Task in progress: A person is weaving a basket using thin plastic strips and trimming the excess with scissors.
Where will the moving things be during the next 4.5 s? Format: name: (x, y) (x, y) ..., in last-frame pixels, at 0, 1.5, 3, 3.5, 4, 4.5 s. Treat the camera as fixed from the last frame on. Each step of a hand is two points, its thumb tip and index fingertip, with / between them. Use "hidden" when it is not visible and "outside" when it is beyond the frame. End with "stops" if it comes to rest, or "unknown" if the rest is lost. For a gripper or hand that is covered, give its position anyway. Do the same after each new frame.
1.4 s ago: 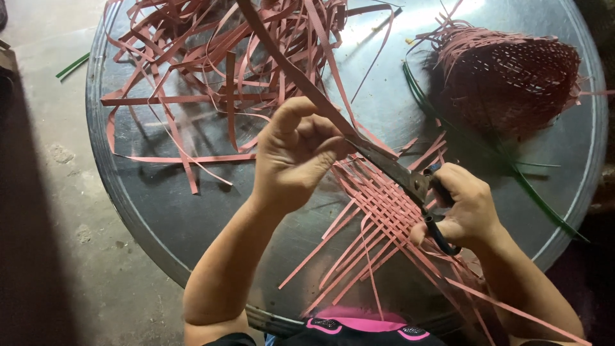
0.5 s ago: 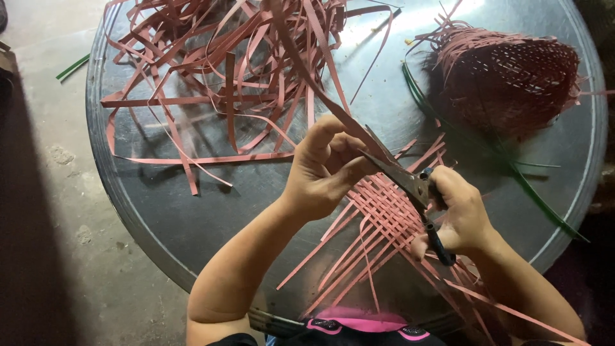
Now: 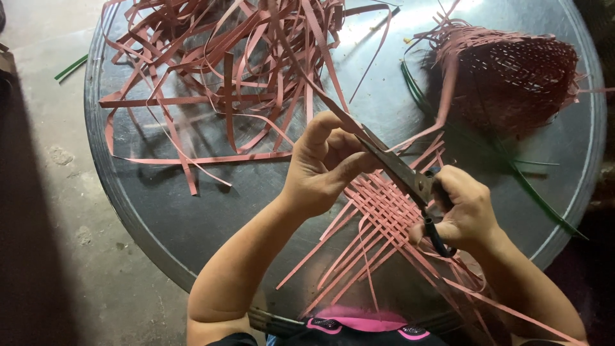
pink plastic strip: (351, 125) (359, 139) (367, 143) (368, 142) (392, 159) (387, 161)
left hand: (375, 162)/(361, 122) (369, 166)/(387, 163) (378, 164)/(387, 166) (379, 161)/(390, 160) (396, 174)/(409, 176) (388, 173)/(398, 172)
right hand: (407, 237)/(435, 203) (412, 246)/(450, 205) (408, 235)/(444, 206) (409, 230)/(444, 206) (415, 248)/(430, 206) (420, 254)/(434, 215)

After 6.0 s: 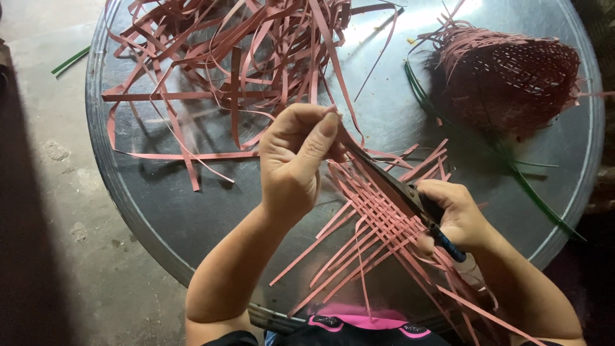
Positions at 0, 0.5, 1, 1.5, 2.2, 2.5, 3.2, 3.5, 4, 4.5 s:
black-handled scissors: (415, 201) (415, 193) (415, 188) (411, 183) (410, 169) (411, 166) (554, 157) (577, 146) (462, 136) (449, 143)
pink plastic strip: (348, 142) (363, 142) (357, 134) (359, 132) (361, 129) (362, 135) (324, 160) (396, 189) (386, 190) (380, 150)
left hand: (334, 120)/(336, 118) (351, 130)/(349, 118) (345, 128)/(346, 119) (350, 132)/(354, 123) (357, 132)/(364, 127) (362, 123)/(363, 121) (295, 172)/(289, 173) (370, 186)/(378, 190) (381, 164)/(378, 164) (375, 154)/(364, 166)
right hand: (422, 255)/(429, 218) (430, 256)/(431, 213) (406, 235)/(435, 209) (406, 234)/(426, 202) (401, 214)/(423, 187) (399, 198)/(419, 184) (499, 178)/(520, 139) (516, 151)/(562, 138) (471, 168)/(486, 147) (462, 174)/(470, 154)

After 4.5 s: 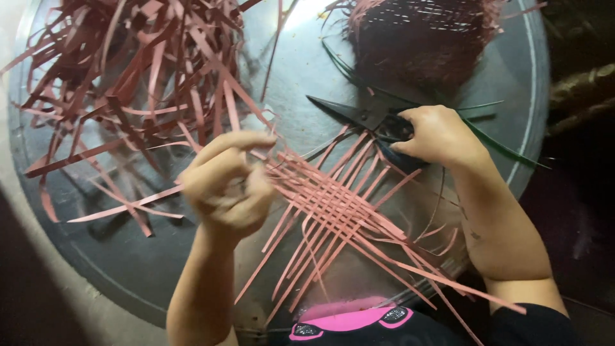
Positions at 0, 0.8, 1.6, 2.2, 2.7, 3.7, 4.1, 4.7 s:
pink plastic strip: (264, 163) (187, 221) (192, 273) (160, 270) (153, 254) (219, 214) (224, 213) (274, 249)
green plastic strip: (466, 123) (466, 123) (464, 122) (467, 118) (471, 119) (595, 81) (331, 177) (362, 154)
left hand: (261, 169)/(251, 185) (203, 254)/(144, 232) (51, 300)/(63, 319) (100, 288)/(90, 266) (131, 270)/(124, 247) (177, 221)/(195, 202) (223, 123)/(240, 115) (211, 122)/(234, 117)
right hand: (397, 142)/(402, 118) (388, 116)/(389, 112) (471, 129)/(470, 125) (480, 128)/(477, 116) (485, 127)/(486, 136) (564, 147)/(571, 126) (352, 182)/(338, 178) (393, 146)/(377, 147)

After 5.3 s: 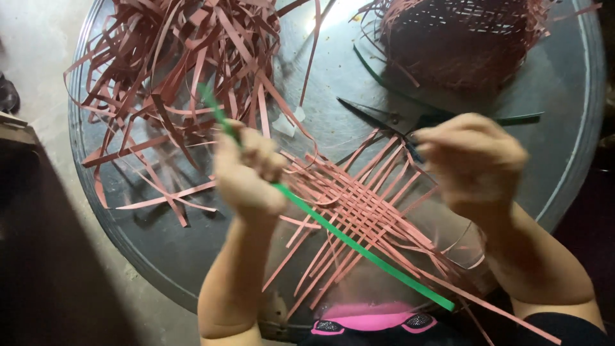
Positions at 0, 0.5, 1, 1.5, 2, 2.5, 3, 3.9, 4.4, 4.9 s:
pink plastic strip: (298, 222) (263, 233) (215, 269) (215, 260) (231, 216) (235, 208) (234, 209) (234, 209) (235, 205) (240, 211)
green plastic strip: (327, 226) (369, 196) (365, 183) (361, 198) (362, 216) (359, 208) (365, 212) (374, 229) (370, 217) (365, 212)
left hand: (222, 132)/(240, 132) (230, 129)/(248, 120) (309, 141)/(326, 135) (328, 139)/(340, 131) (352, 159)/(350, 177) (351, 163)/(364, 169) (353, 157)/(364, 167) (352, 178)/(372, 158) (364, 179)/(371, 161) (358, 168)/(367, 164)
right hand: (422, 145)/(419, 137) (413, 218)/(411, 205) (396, 137)/(389, 107) (399, 146)/(371, 142) (392, 161)/(371, 158) (378, 157)/(373, 140) (383, 154)/(377, 155) (384, 155)/(379, 161) (377, 166)/(374, 162) (374, 163)/(370, 160)

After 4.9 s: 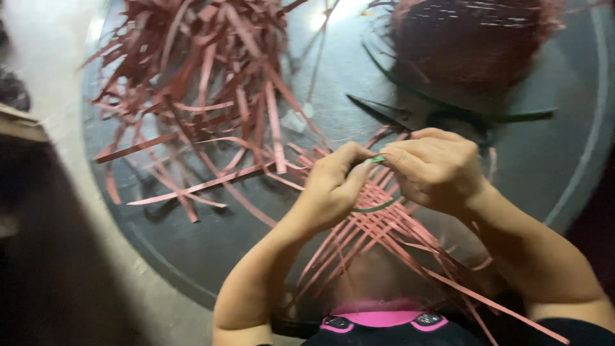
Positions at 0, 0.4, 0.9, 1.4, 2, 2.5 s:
pink plastic strip: (252, 206) (256, 200) (264, 179) (284, 184) (270, 193) (262, 200)
green plastic strip: (377, 208) (380, 203) (389, 181) (387, 229) (392, 207) (391, 223)
left hand: (370, 163)/(380, 159) (373, 165)/(377, 165) (365, 177)/(380, 171) (366, 166)/(377, 171) (382, 168)/(389, 167) (385, 178)/(390, 178)
right hand: (386, 157)/(382, 155) (394, 156)/(381, 157) (413, 179)/(387, 168) (397, 164)/(389, 148) (386, 169)/(387, 169) (395, 178)/(398, 179)

